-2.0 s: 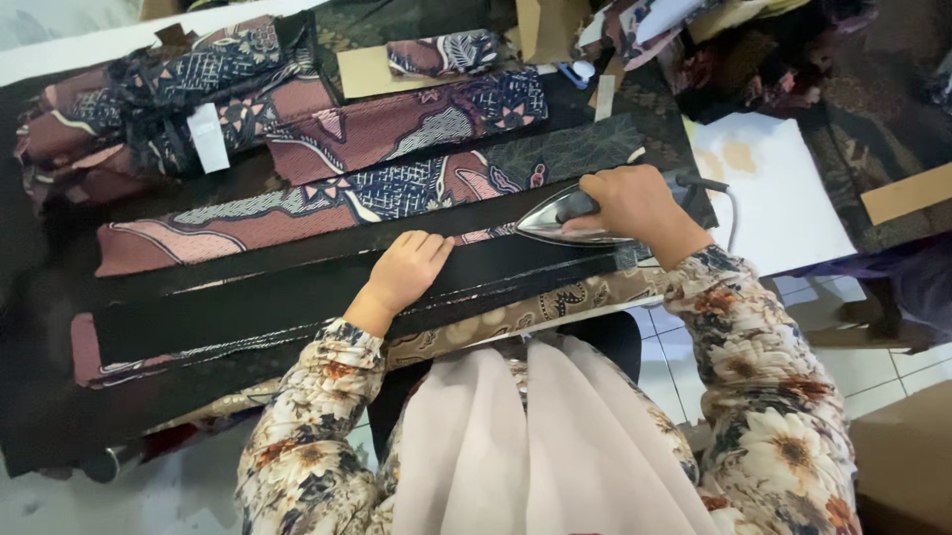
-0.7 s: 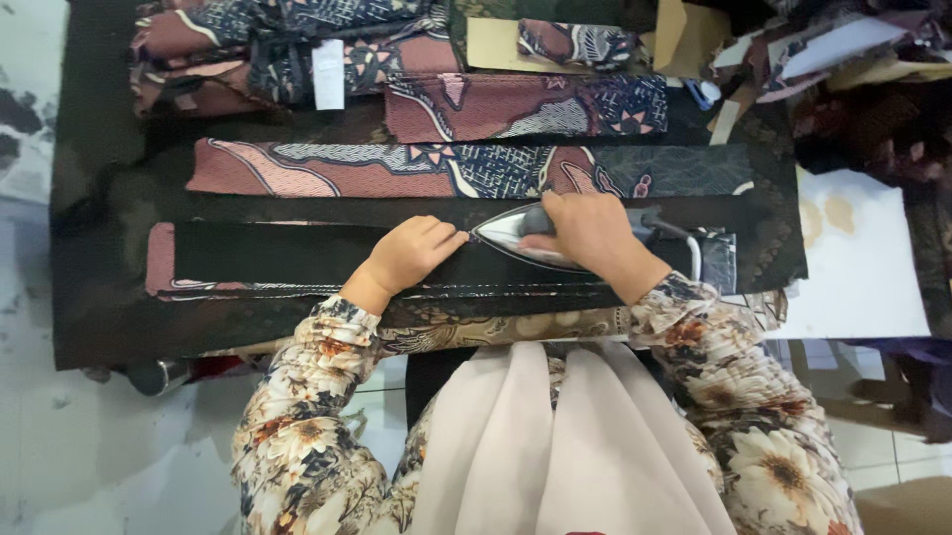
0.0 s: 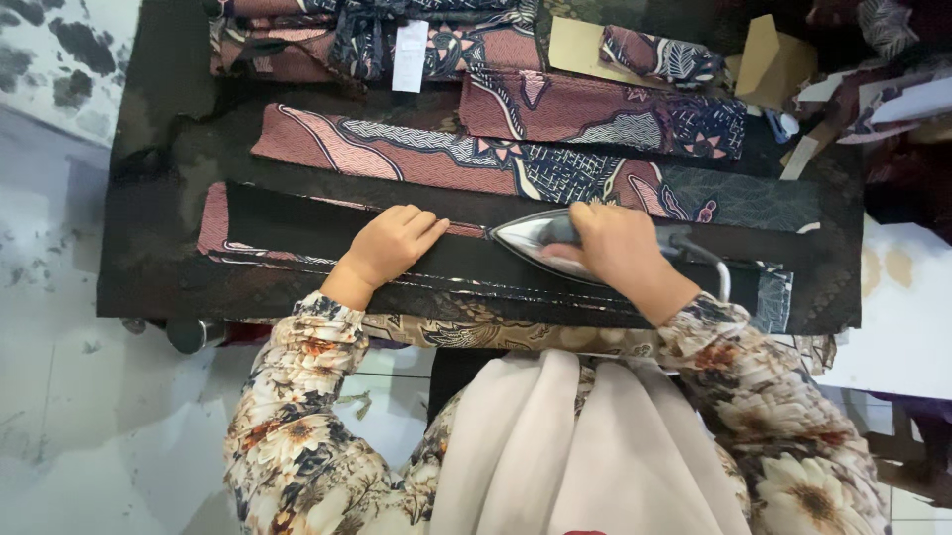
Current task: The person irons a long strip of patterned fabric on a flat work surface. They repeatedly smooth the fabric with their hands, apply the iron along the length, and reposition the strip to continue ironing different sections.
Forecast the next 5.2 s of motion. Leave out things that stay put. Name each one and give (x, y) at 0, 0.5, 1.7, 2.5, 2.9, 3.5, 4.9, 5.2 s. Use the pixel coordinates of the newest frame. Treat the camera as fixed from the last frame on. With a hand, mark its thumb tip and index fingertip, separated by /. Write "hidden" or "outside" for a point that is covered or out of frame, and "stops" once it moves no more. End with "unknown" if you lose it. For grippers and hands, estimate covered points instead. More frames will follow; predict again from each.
steam iron: (577, 244) (485, 240) (324, 231) (291, 224) (269, 223) (242, 225) (502, 280) (806, 208)
patterned fabric strip with black backing: (483, 260) (449, 263) (370, 270) (352, 274) (330, 271) (321, 274) (384, 270) (447, 258)
left hand: (426, 241)/(443, 222) (316, 235)/(330, 218) (179, 238)/(182, 225) (138, 232)/(139, 222) (98, 228)/(100, 220) (82, 227)/(84, 214) (118, 203)/(83, 172) (204, 223)/(209, 214)
right hand: (545, 253)/(583, 230) (444, 247)/(475, 218) (252, 239)/(282, 206) (211, 235)/(244, 202) (190, 233)/(222, 200) (163, 230)/(195, 194) (477, 274)/(504, 244) (826, 220)/(857, 213)

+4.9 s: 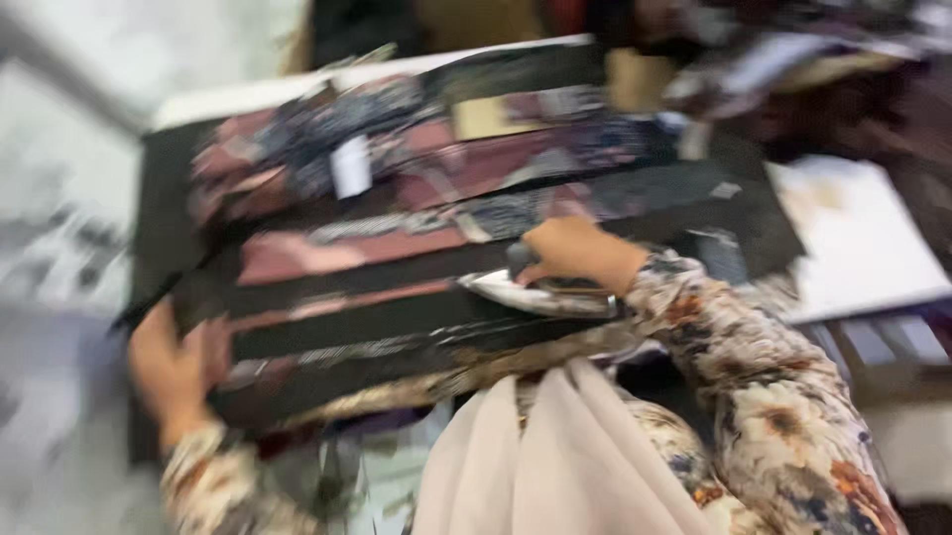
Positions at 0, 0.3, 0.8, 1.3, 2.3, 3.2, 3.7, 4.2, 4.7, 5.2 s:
steam iron: (543, 287) (817, 123) (926, 119) outside stops
patterned fabric strip with black backing: (439, 309) (487, 281) (528, 272) (518, 273) (541, 312) (505, 176) (494, 191) (492, 196) (532, 188) (532, 188)
patterned fabric strip with black backing: hidden hidden hidden hidden (536, 254) (536, 254) (536, 254) (536, 254) (547, 249) (573, 262)
left hand: (201, 328)/(167, 311) (275, 320)/(277, 312) (478, 266)/(475, 263) (435, 279)/(428, 278) (330, 334)/(333, 325) (284, 205)/(266, 189) (281, 242)/(224, 211) (274, 240)/(220, 214) (667, 216)/(667, 195) (705, 227)/(704, 213)
right hand: (522, 284)/(535, 251) (813, 129)/(837, 113) (926, 127)/outside (720, 208)/(727, 204) (784, 288)/(792, 281) (742, 121)/(751, 118) (742, 144)/(744, 137) (741, 152)/(751, 142) (754, 192)/(761, 185) (804, 204)/(802, 196)

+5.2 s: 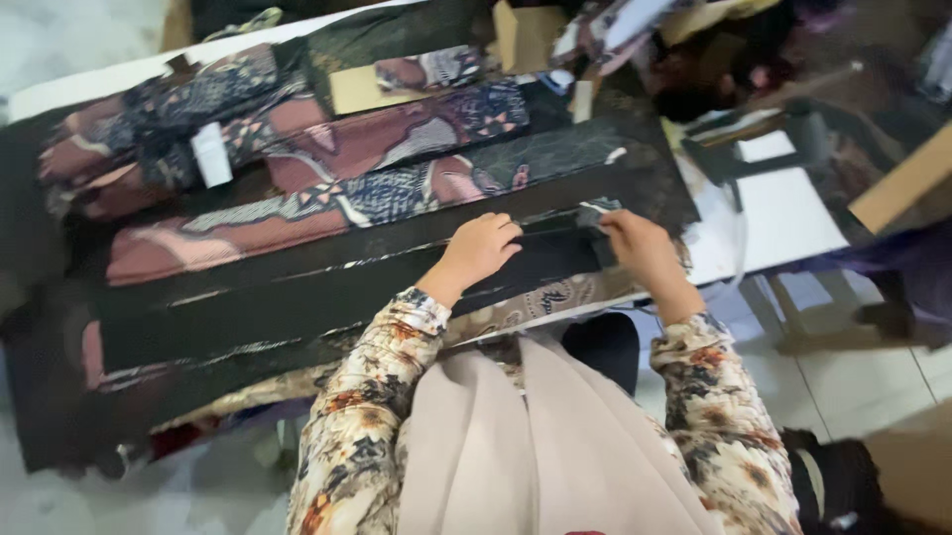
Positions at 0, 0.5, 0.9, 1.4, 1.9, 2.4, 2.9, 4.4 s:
steam iron: (759, 138) (759, 138) (759, 138) (759, 138) (759, 138) (759, 138) (805, 98) (596, 196)
patterned fabric strip with black backing: (364, 294) (378, 290) (373, 296) (408, 275) (428, 263) (425, 266) (416, 269) (435, 267)
left hand: (517, 250)/(517, 235) (93, 367)/(90, 357) (109, 342)/(87, 333) (572, 211)/(573, 188) (584, 229)/(592, 210) (609, 229)/(644, 197) (605, 232)/(640, 202) (474, 246)/(485, 227)
right hand: (608, 227)/(607, 219) (617, 240)/(613, 230) (642, 209)/(642, 203) (664, 199)/(660, 197) (681, 199)/(673, 192) (692, 204)/(675, 192) (788, 113)/(813, 111) (551, 217)/(581, 198)

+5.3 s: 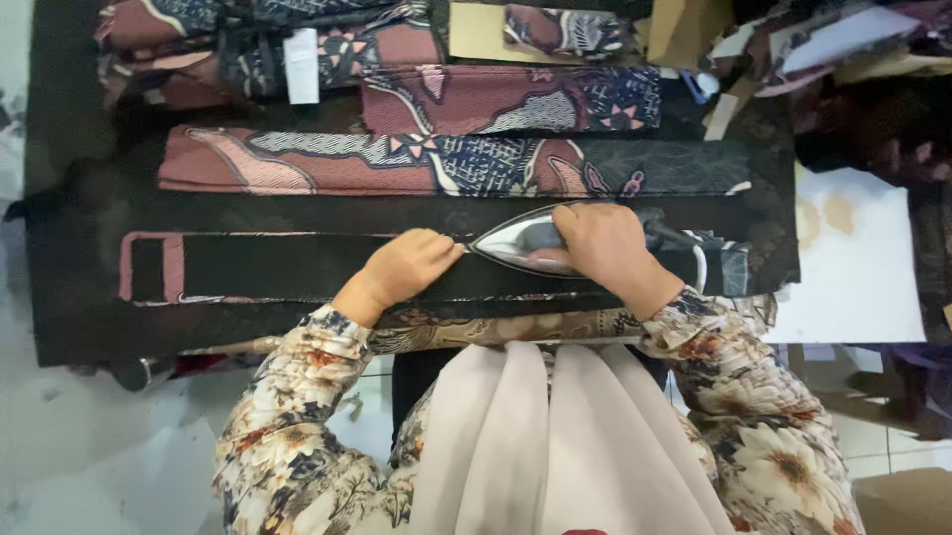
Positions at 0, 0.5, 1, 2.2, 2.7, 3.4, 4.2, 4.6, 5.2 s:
steam iron: (558, 242) (546, 249) (421, 257) (246, 274) (175, 278) (110, 280) (124, 288) (496, 269) (801, 232)
patterned fabric strip with black backing: (458, 270) (451, 278) (419, 285) (343, 294) (307, 297) (285, 295) (300, 295) (344, 294) (399, 272)
left hand: (447, 263)/(459, 249) (356, 274)/(373, 252) (284, 281)/(298, 258) (90, 305)/(97, 284) (12, 305)/(22, 291) outside (35, 276)/outside (16, 252)/outside (408, 259)/(404, 251)
right hand: (536, 258)/(571, 232) (516, 267)/(554, 243) (382, 274)/(417, 243) (203, 289)/(234, 251) (127, 288)/(160, 251) (62, 294)/(99, 253) (86, 300)/(119, 261) (508, 266)/(527, 239) (802, 246)/(843, 260)

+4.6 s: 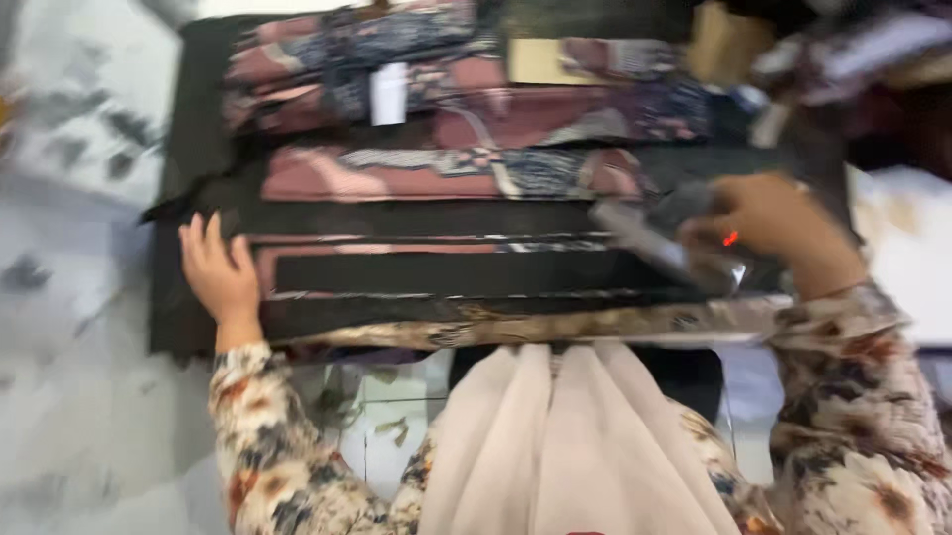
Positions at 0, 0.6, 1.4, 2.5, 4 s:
steam iron: (677, 238) outside outside stops
patterned fabric strip with black backing: (513, 272) (547, 250) (526, 312) (522, 170) (528, 166)
patterned fabric strip with black backing: hidden hidden (521, 258) (521, 258) (565, 248)
left hand: (251, 236)/(231, 215) (581, 233)/(579, 224) (297, 328)/(295, 319) (286, 168)/(260, 139) (748, 223)/(766, 207)
right hand: (695, 233)/(708, 206) outside (863, 273)/(863, 261) (820, 162)/(828, 157) (849, 236)/(846, 224)

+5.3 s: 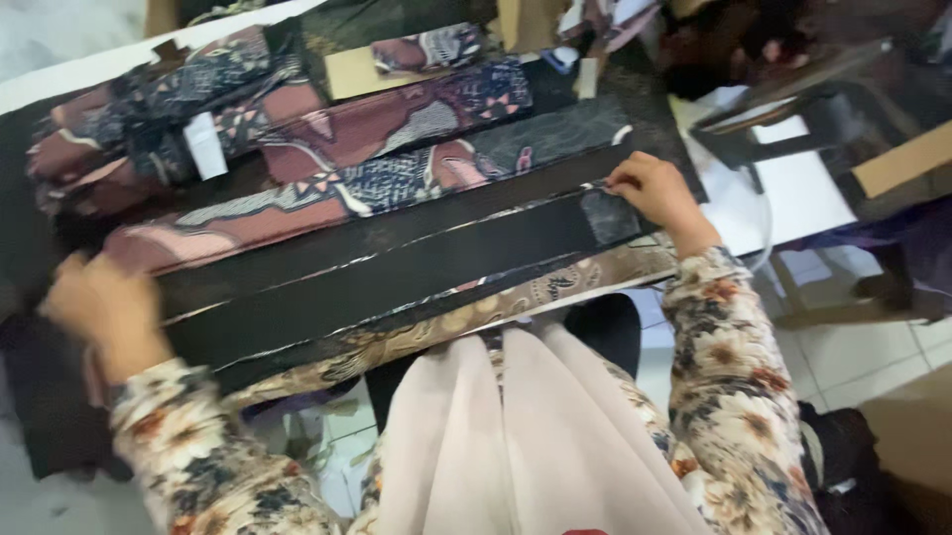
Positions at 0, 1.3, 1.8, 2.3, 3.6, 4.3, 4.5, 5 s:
steam iron: (781, 119) (781, 119) (781, 125) (672, 161) (527, 209) (435, 250) (387, 270) (342, 300)
patterned fabric strip with black backing: (387, 282) (409, 267) (404, 270) (435, 261) (421, 276) (392, 298) (376, 308) (345, 329)
left hand: (126, 269)/(118, 272) (599, 209)/(635, 176) (597, 211)/(632, 178) (551, 220)/(561, 199) (377, 269)/(387, 252) (340, 303)/(346, 281) (301, 315)/(305, 296) (250, 347)/(255, 331)
right hand: (614, 190)/(613, 181) (701, 182)/(694, 160) (746, 122)/(777, 108) (613, 173)/(645, 160) (499, 232)/(520, 201) (417, 271)/(439, 241) (370, 290)/(387, 258) (337, 311)/(356, 276)

